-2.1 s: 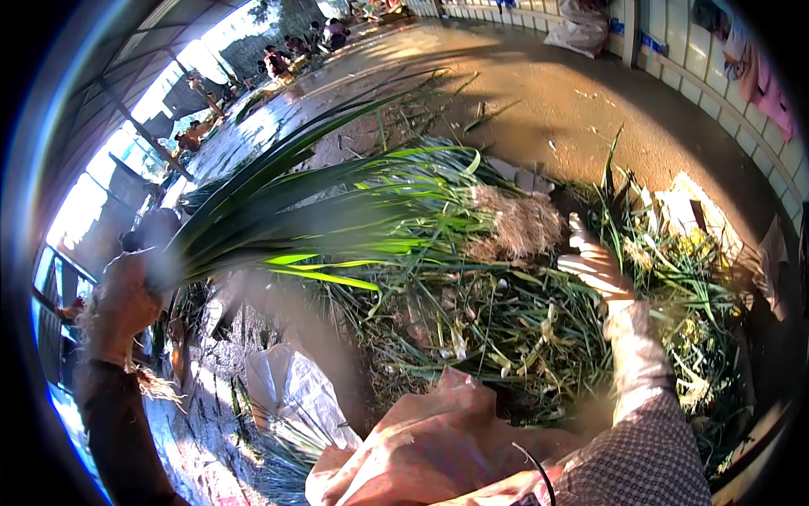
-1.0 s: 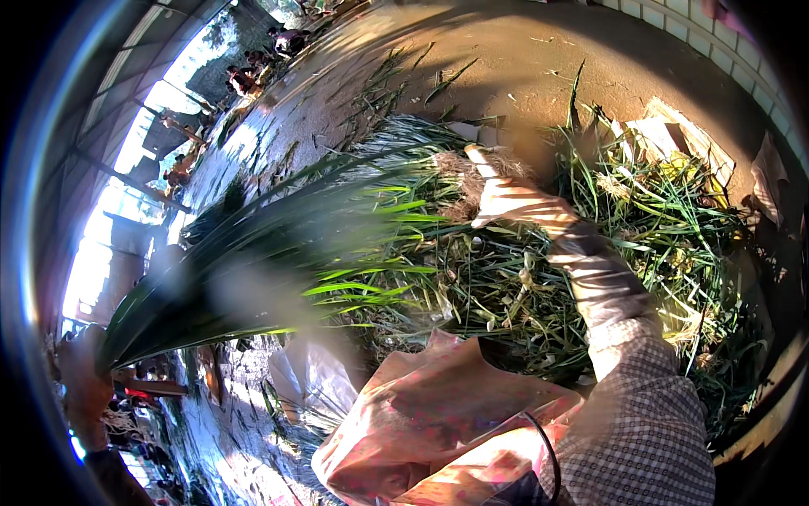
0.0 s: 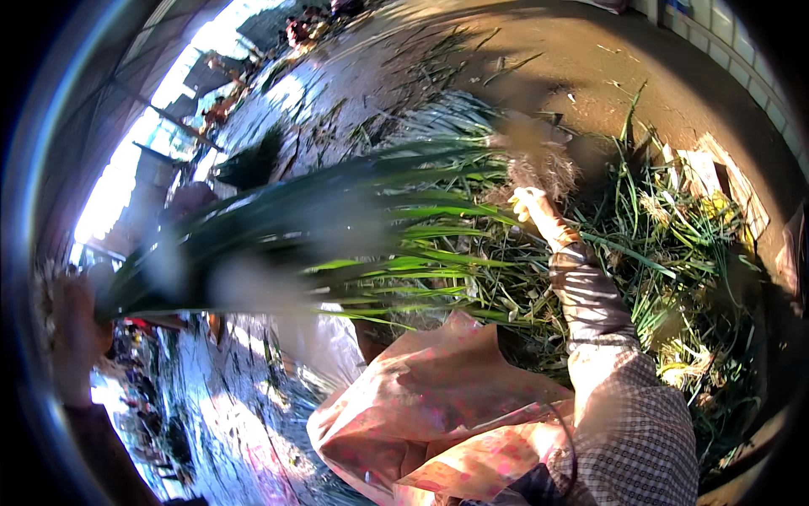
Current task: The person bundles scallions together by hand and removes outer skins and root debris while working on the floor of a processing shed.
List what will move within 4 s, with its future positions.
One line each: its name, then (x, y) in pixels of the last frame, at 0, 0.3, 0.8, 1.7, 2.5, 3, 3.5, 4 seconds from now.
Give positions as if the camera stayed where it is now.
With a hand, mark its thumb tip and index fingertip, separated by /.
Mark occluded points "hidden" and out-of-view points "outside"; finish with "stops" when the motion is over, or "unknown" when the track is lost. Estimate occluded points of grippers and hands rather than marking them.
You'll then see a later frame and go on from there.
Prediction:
large scallion bunch: (227, 259) (210, 226) (334, 413) (319, 365) stops
peeled scallion bunch: hidden hidden hidden (423, 238) (428, 238) (401, 236) (418, 249) (409, 250)
left hand: (90, 299)/(91, 274) (139, 296)/(134, 282) (354, 431)/(360, 430) (427, 271)/(439, 268) (429, 269)/(427, 262) (405, 275)/(409, 262) (424, 291)/(432, 290) (421, 292)/(434, 292)
right hand: (515, 191)/(511, 195) (497, 237)/(499, 232) (488, 231)/(494, 224) (445, 233)/(446, 241) (436, 243)/(442, 238) (477, 199)/(479, 201) (434, 262)/(438, 271) (415, 252)/(415, 264)

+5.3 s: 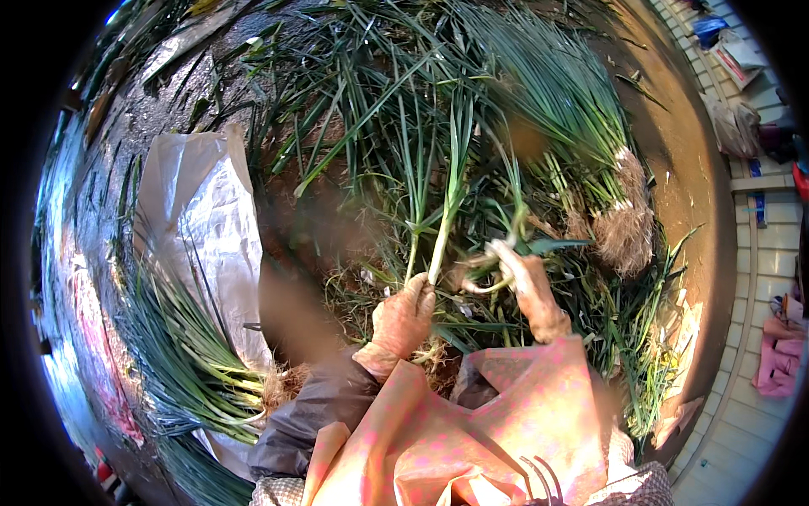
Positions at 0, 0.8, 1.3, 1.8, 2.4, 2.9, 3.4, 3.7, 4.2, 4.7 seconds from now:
peeled scallion bunch: (449, 209) (411, 200) (374, 223) (310, 177) (416, 182) (394, 136) (412, 150) (419, 196) (421, 200) (405, 203)
handful of unpeeled scallions: hidden hidden hidden hidden hidden (575, 112) (532, 164) (508, 186) stops
left hand: (430, 296)/(423, 280) (385, 291)/(408, 295) (357, 299)/(372, 300) (308, 260)/(330, 240) (411, 269)/(429, 255) (376, 255)/(397, 239) (404, 263)/(416, 252) (441, 284)/(439, 296) (432, 267)/(446, 269) (422, 278)/(428, 273)
right hand: (492, 245)/(483, 260) (549, 263)/(535, 271) (406, 292)/(402, 296) (400, 240)/(402, 206) (594, 432)/(601, 417) (559, 178)/(587, 149) (499, 254)/(529, 228) (529, 247)/(549, 229) (447, 293)/(441, 295) (436, 247)/(443, 241)

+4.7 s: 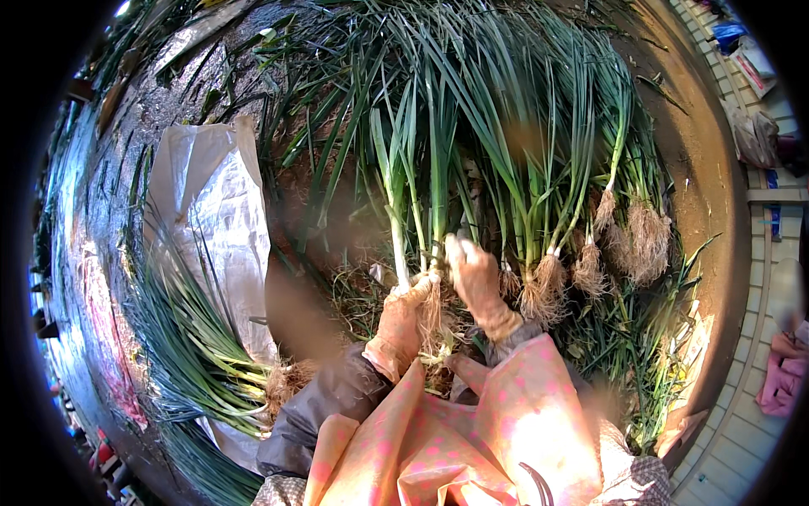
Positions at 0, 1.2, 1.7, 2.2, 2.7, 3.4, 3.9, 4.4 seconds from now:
peeled scallion bunch: (415, 202) (398, 201) (406, 208) (373, 212) (398, 209) (389, 214) (394, 200) (381, 167)
left hand: (429, 280)/(436, 275) (400, 274)/(406, 281) (420, 298)/(425, 296) (397, 284)/(414, 279) (437, 282)/(442, 272) (437, 283)/(438, 276) (421, 263)/(424, 258) (398, 235)/(405, 237)
right hand: (445, 249)/(453, 242) (486, 269)/(466, 262) (422, 272)/(421, 275) (439, 311)/(454, 294) (461, 283)/(460, 279) (443, 220)/(448, 227) (431, 270)/(434, 246) (416, 362)/(415, 364)

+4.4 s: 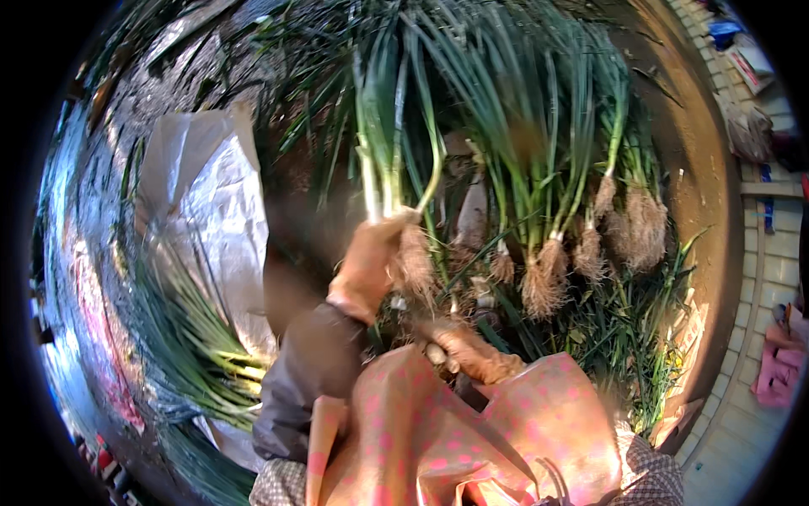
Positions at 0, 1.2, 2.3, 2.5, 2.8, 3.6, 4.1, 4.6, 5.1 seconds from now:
peeled scallion bunch: (386, 145) (404, 194) (426, 189) (441, 189) (459, 201) (429, 207) (417, 207) (423, 190) (403, 191)
left hand: (403, 216)/(410, 217) (445, 275)/(447, 266) (458, 286)/(462, 277) (484, 275)/(494, 267) (496, 291)/(498, 281) (469, 288)/(471, 274) (466, 295)/(468, 283) (462, 273)/(463, 258) (446, 271)/(446, 256)
right hand: (424, 349)/(423, 351) (454, 275)/(456, 269) (545, 206)/(546, 215) (530, 229)/(526, 239) (508, 283)/(507, 285) (503, 234)/(492, 235) (498, 180)/(477, 176) (481, 287)/(470, 277) (470, 302)/(466, 292)

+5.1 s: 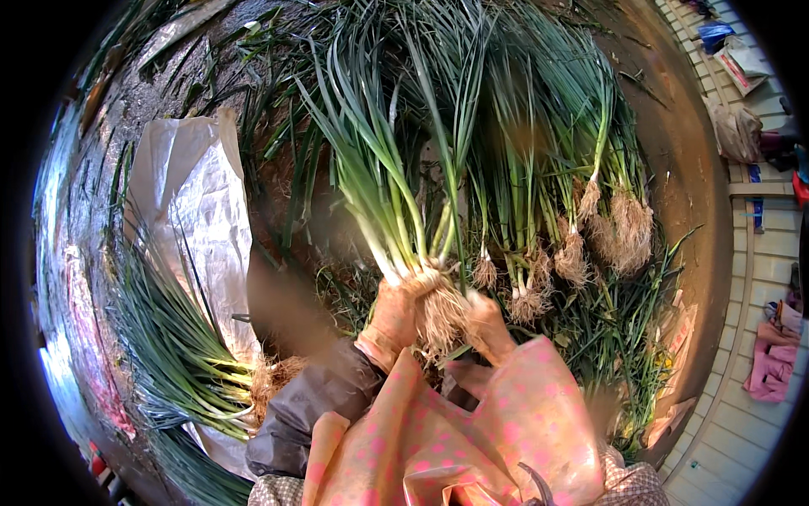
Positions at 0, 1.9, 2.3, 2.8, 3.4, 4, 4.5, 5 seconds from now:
peeled scallion bunch: (392, 196) (413, 214) (391, 206) (394, 213) (360, 239) (376, 226) (385, 218) (390, 224)
left hand: (433, 275)/(433, 261) (440, 325)/(447, 315) (430, 300)/(439, 285) (420, 302)/(431, 286) (391, 348)/(401, 322) (411, 323)/(417, 305) (431, 309)/(435, 288) (430, 324)/(442, 299)
right hand: (458, 306)/(454, 297) (427, 275)/(443, 229) (463, 278)/(478, 271) (438, 258)/(432, 258) (480, 249)/(485, 258) (420, 254)/(440, 250) (439, 264)/(443, 265) (473, 308)/(481, 272)

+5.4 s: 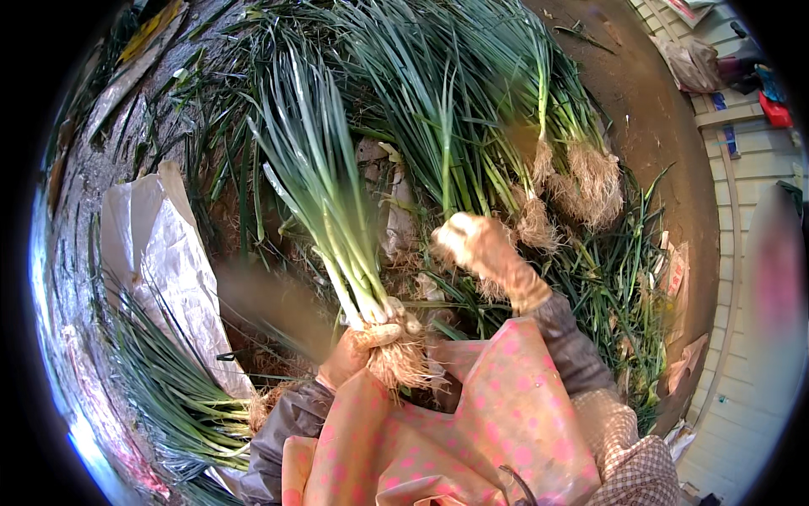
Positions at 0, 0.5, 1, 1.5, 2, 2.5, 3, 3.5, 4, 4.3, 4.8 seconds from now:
peeled scallion bunch: (339, 228) (344, 218) (365, 210) (363, 239) (355, 222) (341, 222) (319, 230) (323, 226) (355, 245) (324, 234) (331, 230)
left hand: (396, 329)/(402, 309) (404, 312)/(409, 296) (435, 289)/(447, 281) (418, 347)/(424, 318) (410, 322)/(417, 293) (386, 304)/(395, 279) (360, 324)/(365, 291) (366, 320)/(364, 281) (401, 375)/(406, 339) (373, 342)/(382, 306) (370, 341)/(380, 301)
right hand: (440, 240)/(446, 239) (475, 230)/(500, 218) (431, 259)/(424, 247) (432, 191)/(427, 200) (453, 252)/(427, 250) (431, 321)/(416, 311) (569, 346)/(585, 330) (399, 375)/(387, 366) (448, 242)/(476, 237) (429, 259)/(438, 274) (466, 299)/(472, 298)

